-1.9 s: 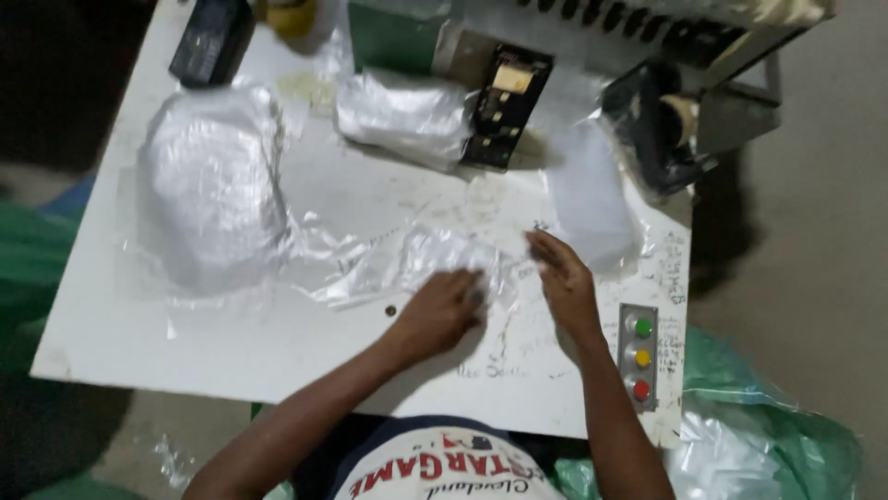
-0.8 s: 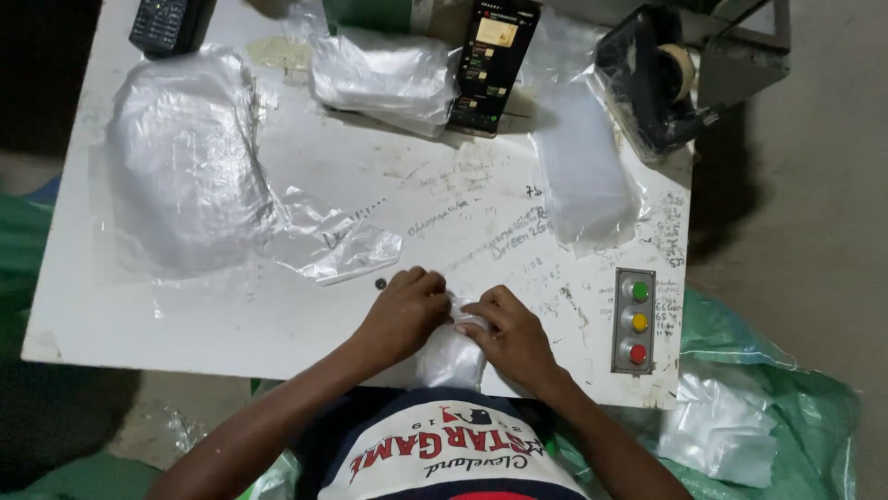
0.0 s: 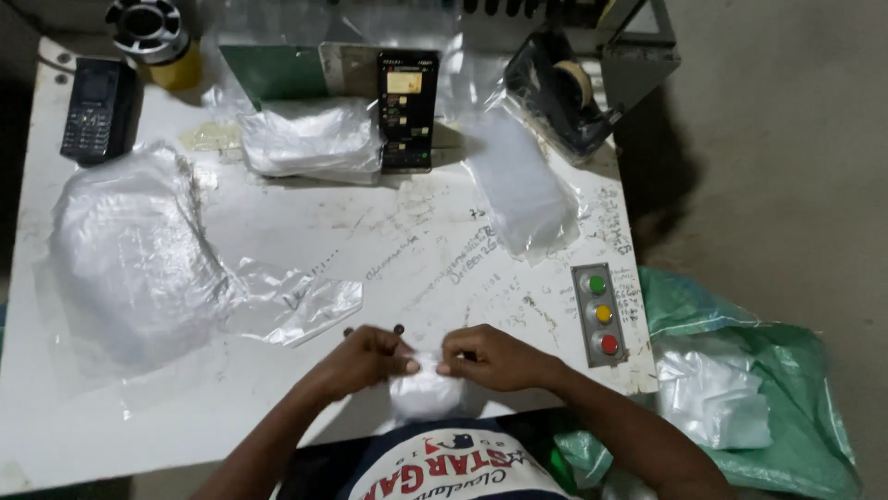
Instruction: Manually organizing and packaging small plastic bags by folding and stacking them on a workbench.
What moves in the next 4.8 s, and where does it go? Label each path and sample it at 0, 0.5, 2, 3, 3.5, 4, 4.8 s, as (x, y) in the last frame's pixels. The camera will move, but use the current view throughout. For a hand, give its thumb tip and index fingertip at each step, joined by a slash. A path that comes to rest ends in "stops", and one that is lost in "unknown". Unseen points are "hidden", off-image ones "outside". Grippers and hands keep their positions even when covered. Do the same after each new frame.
folded packet of clear plastic bags: (426, 386) (381, 293) (403, 221) stops
stack of small clear plastic bags: (520, 185) (520, 185) (506, 181) (445, 300) (389, 301) (380, 319) (420, 339)
left hand: (415, 359)/(412, 360) (387, 321)/(386, 306) (311, 323)/(301, 292) (414, 304)/(414, 289) (360, 321)/(355, 300) (349, 317)/(330, 305) (85, 345)/(84, 349)
right hand: (443, 359)/(450, 367) (608, 75)/(590, 113) (506, 185)/(547, 151) (433, 292)/(426, 281) (416, 350)/(434, 282) (384, 327)/(382, 298) (429, 342)/(420, 320)

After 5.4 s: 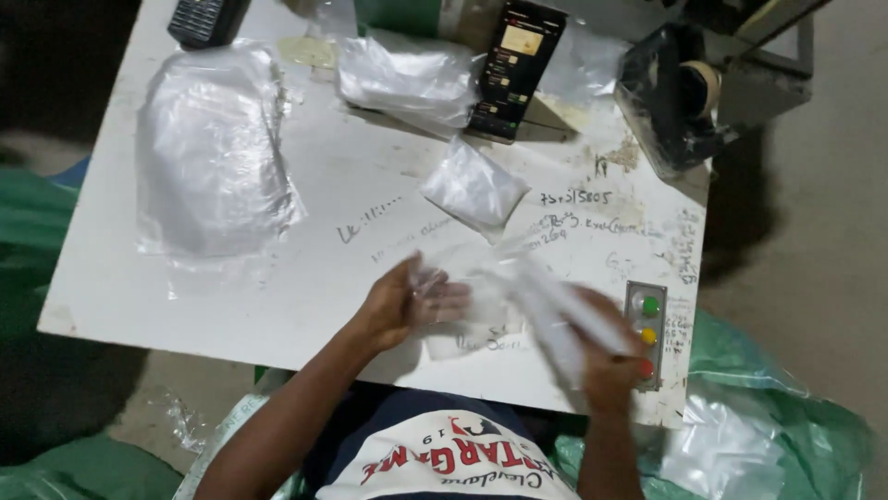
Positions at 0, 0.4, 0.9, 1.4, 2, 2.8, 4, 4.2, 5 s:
stack of small clear plastic bags: (566, 317) (531, 308) (484, 295) (484, 256) (448, 252) (437, 279) (439, 328) (437, 348) (435, 363)
single clear plastic wrapper bag: (465, 285) (456, 289) (476, 301) (479, 263) (448, 252) (437, 279) (439, 328) (437, 348) (435, 363)
left hand: (422, 258)/(452, 279) (431, 279)/(432, 276) (438, 295)/(439, 284) (457, 265)/(461, 264) (478, 318)/(486, 312) (418, 292)/(414, 249) (423, 309)/(417, 286) (428, 314)/(427, 308) (423, 340)/(418, 347)
right hand: (566, 320)/(578, 295) (530, 313)/(537, 282) (495, 314)/(500, 299) (496, 275)/(500, 260) (477, 281)/(471, 295) (354, 286)/(369, 223) (454, 305)/(458, 287) (453, 309)/(450, 306) (493, 325)/(481, 325)

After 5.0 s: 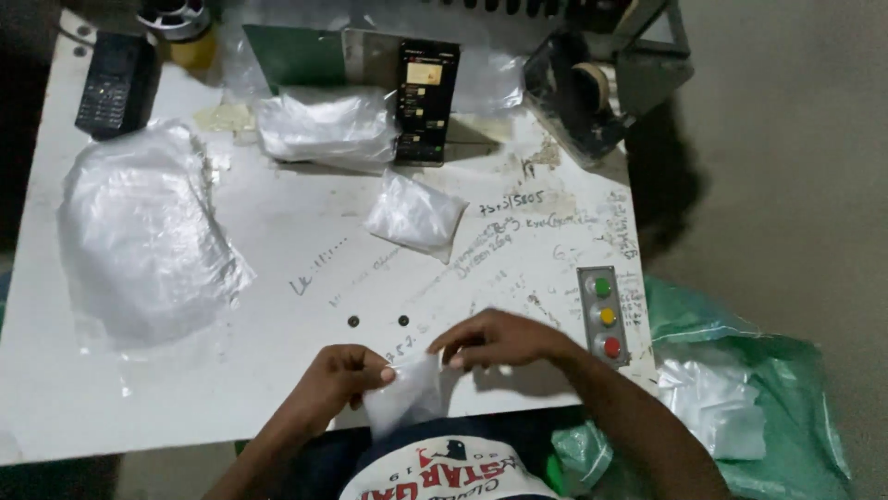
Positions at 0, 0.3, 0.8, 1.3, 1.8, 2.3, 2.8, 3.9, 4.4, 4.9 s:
folded packet of clear plastic bags: (415, 214) (415, 214) (415, 214) (415, 214) (413, 220) (503, 269) (714, 410) hidden hidden hidden
stack of small clear plastic bags: (408, 392) (338, 326) (365, 312) (388, 309) (411, 231) (502, 274) (712, 414) hidden hidden hidden
single clear plastic wrapper bag: (408, 392) (338, 326) (365, 312) (388, 309) (411, 231) (502, 274) (712, 414) hidden hidden hidden
stack of small clear plastic bags: hidden hidden hidden hidden hidden hidden hidden (224, 46) (253, 39) (230, 21)
stack of small clear plastic bags: hidden hidden hidden hidden hidden hidden hidden (482, 73) (486, 71) (502, 99)
left hand: (391, 372)/(387, 380) (335, 347)/(333, 349) (366, 333)/(362, 331) (417, 328)/(417, 334) (369, 278)/(351, 258) (422, 332)/(419, 319) (454, 348)/(449, 344) (182, 127)/(211, 150) outside/(237, 33) (239, 62)/(217, 40)
right hand: (455, 341)/(445, 343) (653, 92)/(633, 105) (632, 146)/(635, 153) (422, 316)/(436, 327) (424, 242)/(431, 218) (504, 288)/(517, 273) (724, 461)/(735, 441) (511, 136)/(526, 132) (466, 57)/(497, 68) (495, 103)/(528, 95)

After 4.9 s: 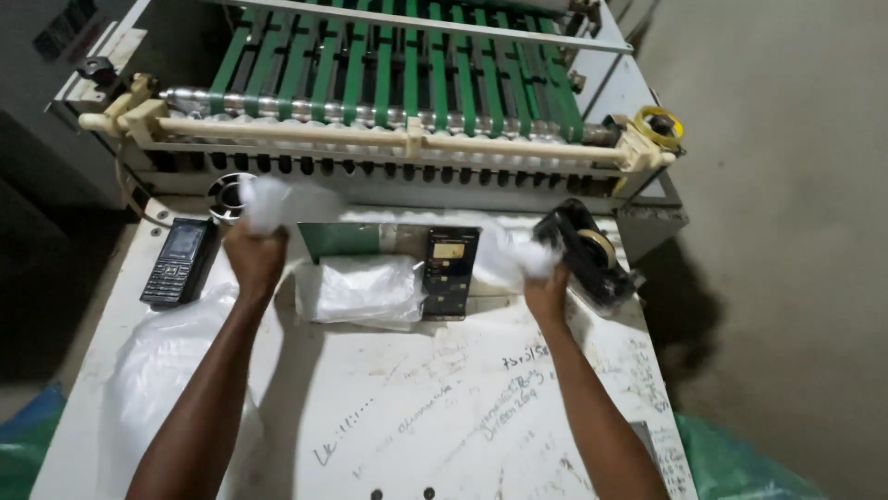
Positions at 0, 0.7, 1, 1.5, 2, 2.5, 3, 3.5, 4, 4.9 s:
stack of small clear plastic bags: (284, 204) outside outside (428, 455) (410, 429) outside outside (595, 469) outside outside
stack of small clear plastic bags: (516, 258) (547, 339) stops
single clear plastic wrapper bag: hidden hidden hidden hidden hidden hidden (137, 490) outside (417, 491) outside
left hand: (287, 231)/(271, 215) (404, 467)/(408, 457) (440, 497)/(447, 491) (411, 489)/(397, 475) (358, 464)/(321, 444) (379, 485)/(374, 466) (140, 477)/(133, 482) (420, 453)/(442, 458) (385, 455)/(384, 452) (403, 469)/(416, 455)
right hand: (510, 263)/(539, 252) outside/(419, 483) (457, 478)/(462, 466) (459, 484)/(463, 440) (419, 461)/(415, 431) outside/(432, 473) outside/(455, 482) (580, 472)/(594, 451) outside/(482, 484) outside/(505, 479)

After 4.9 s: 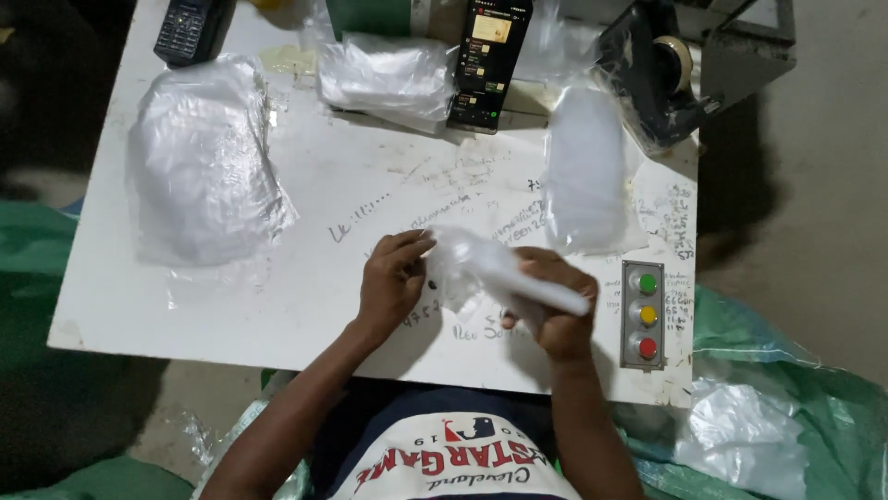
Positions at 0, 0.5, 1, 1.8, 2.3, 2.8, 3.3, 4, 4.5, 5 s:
stack of small clear plastic bags: (513, 278) (467, 253) (480, 216) (406, 224) (378, 206) stops
stack of small clear plastic bags: (586, 169) (586, 169) (586, 169) (586, 169) (586, 169) (581, 167) (550, 229) (501, 257) (495, 240) (491, 276)
single clear plastic wrapper bag: (461, 271) (456, 250) (480, 216) (406, 224) (378, 206) stops
left hand: (418, 260)/(432, 248) (430, 274)/(425, 269) (477, 285)/(483, 284) (397, 267)/(395, 230) (377, 242)/(369, 200) (372, 240)/(355, 202) (469, 268)/(426, 211) (489, 278)/(494, 276) (477, 235)/(459, 214) (471, 268)/(463, 268)
right hand: (523, 289)/(517, 267) (475, 268)/(477, 254) (489, 259)/(494, 267) (459, 194)/(462, 165) (368, 230)/(389, 172) (579, 161)/(633, 140) (534, 224)/(555, 209) (544, 302)/(516, 281) (488, 288)/(485, 245) (483, 295)/(500, 263)

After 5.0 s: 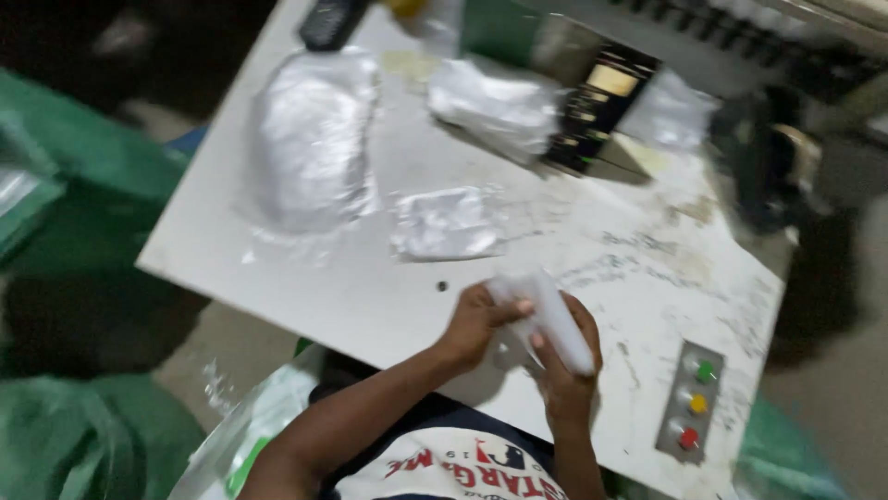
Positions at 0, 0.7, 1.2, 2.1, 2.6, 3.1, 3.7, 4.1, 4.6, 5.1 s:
stack of small clear plastic bags: (547, 319) (515, 340) (733, 399) (602, 349) (613, 319) (560, 280) (550, 291) (561, 282) (521, 343) (508, 382)
single clear plastic wrapper bag: hidden (281, 185) (595, 337) (577, 334) (606, 312) (561, 280) (550, 291) (562, 281) (522, 343) (509, 381)
left hand: (531, 307)/(522, 304) (272, 180)/(268, 180) (566, 296)/(571, 310) (555, 329)/(542, 326) (572, 316)/(578, 306) (568, 354)/(580, 345) (541, 302)/(556, 267) (577, 327)/(583, 314) (509, 307)/(505, 293) (509, 355)/(504, 343)
right hand: (535, 337)/(559, 310) (519, 352)/(521, 324) (718, 394)/(752, 392) (609, 368)/(623, 350) (609, 335)/(618, 319) (593, 330)/(565, 325) (545, 306)/(566, 273) (648, 299)/(664, 258) (568, 337)/(578, 322) (535, 349)/(532, 348)

